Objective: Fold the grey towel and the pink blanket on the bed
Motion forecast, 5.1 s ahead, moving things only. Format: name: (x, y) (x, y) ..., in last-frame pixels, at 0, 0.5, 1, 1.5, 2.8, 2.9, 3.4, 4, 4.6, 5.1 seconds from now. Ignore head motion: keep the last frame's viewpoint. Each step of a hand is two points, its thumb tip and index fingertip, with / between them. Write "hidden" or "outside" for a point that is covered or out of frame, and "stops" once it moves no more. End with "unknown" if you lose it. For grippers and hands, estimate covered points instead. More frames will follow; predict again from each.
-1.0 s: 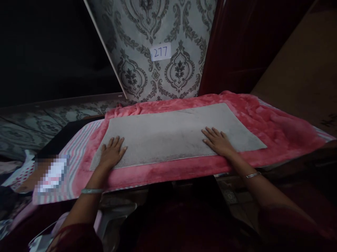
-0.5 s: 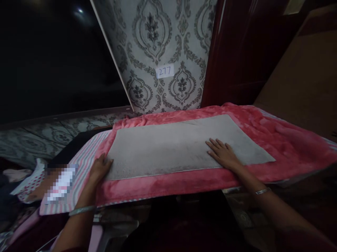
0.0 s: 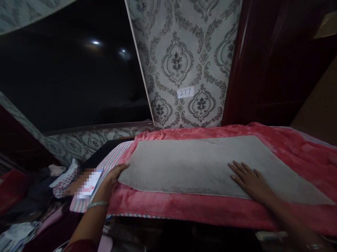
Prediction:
grey towel: (197, 166) (223, 165) (218, 164) (216, 165) (219, 165) (219, 165) (221, 165) (220, 163) (217, 158) (217, 158)
left hand: (133, 164)/(131, 165) (189, 153)/(187, 154) (204, 184)/(204, 178) (198, 189)/(205, 182) (207, 184)/(213, 182) (208, 185)/(213, 183) (208, 185)/(214, 183) (213, 189)/(216, 186) (184, 152)/(183, 146) (189, 146)/(192, 144)
right hand: (231, 176)/(228, 165) (230, 174)/(226, 164) (224, 166)/(219, 159) (194, 143)/(197, 139) (197, 139)/(196, 136) (198, 140)/(196, 136) (200, 141)/(197, 136) (201, 140)/(198, 135) (185, 155)/(185, 147) (182, 170)/(178, 157)

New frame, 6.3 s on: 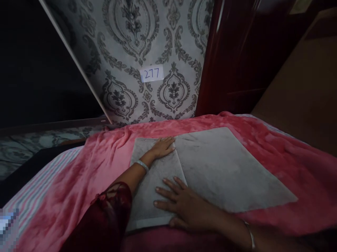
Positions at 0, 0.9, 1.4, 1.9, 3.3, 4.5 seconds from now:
grey towel: (197, 171) (197, 171) (197, 171) (197, 171) (186, 162) (172, 181)
left hand: (174, 148)/(175, 140) (154, 154)/(157, 146) (152, 153)/(156, 145) (175, 157)/(175, 145) (178, 159)/(177, 146) (162, 140)/(166, 145)
right hand: (168, 229)/(153, 205) (136, 226)/(126, 201) outside/(121, 247) (168, 229)/(163, 198) (271, 162)/(267, 168) (195, 152)/(194, 151)

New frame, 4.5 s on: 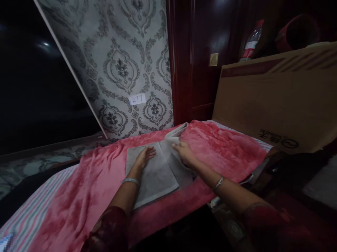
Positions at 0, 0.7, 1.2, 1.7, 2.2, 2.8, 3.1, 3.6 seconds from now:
grey towel: (160, 165) (158, 170) (159, 164) (157, 168) (154, 169) stops
left hand: (150, 144)/(154, 149) (168, 163)/(170, 155) (146, 143)/(148, 140) (141, 146)/(141, 148) unknown
right hand: (172, 145)/(171, 145) (156, 190)/(148, 185) (156, 185)/(144, 177) (153, 194)/(142, 189) (144, 201)/(134, 194) (142, 204)/(136, 197) (147, 201)/(144, 197) (142, 206)/(141, 206)

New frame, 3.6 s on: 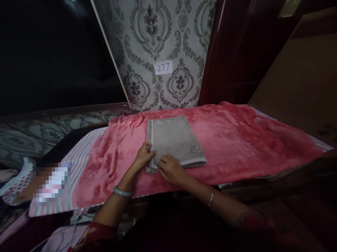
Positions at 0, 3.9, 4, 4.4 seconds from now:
left hand: (155, 152)/(151, 146) (152, 127)/(150, 121) unknown
right hand: (159, 168)/(158, 168) (169, 154)/(166, 145) (174, 153)/(171, 141) (172, 163)/(167, 151)

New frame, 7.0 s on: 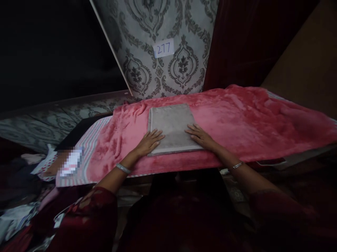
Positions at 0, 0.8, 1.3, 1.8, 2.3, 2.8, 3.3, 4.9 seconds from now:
left hand: (159, 143)/(164, 136) (144, 149)/(155, 144) (144, 149)/(154, 145) (147, 151)/(155, 146) (150, 143)/(155, 136) (150, 141)/(155, 134) (154, 138)/(158, 129) (145, 118)/(146, 120)
right hand: (190, 136)/(185, 131) (205, 143)/(188, 137) (200, 145)/(188, 140) (198, 145)/(186, 140) (193, 146)/(181, 139) (166, 143)/(157, 134) (192, 139)/(172, 133) (181, 116)/(180, 107)

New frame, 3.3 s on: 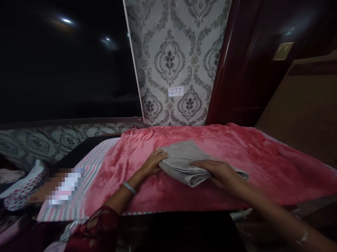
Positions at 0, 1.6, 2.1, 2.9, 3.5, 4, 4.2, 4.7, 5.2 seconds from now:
left hand: (163, 166)/(169, 157) (155, 143)/(155, 145) (156, 145)/(154, 145) (159, 163)/(152, 155) (158, 168)/(153, 157) (155, 145)/(151, 143) stops
right hand: (208, 172)/(189, 163) (191, 145)/(190, 137) (185, 149)/(186, 143) (169, 173)/(169, 161) (215, 174)/(213, 163) (170, 153)/(168, 145) (161, 153)/(157, 145) (199, 147)/(199, 142) (209, 155)/(209, 149)

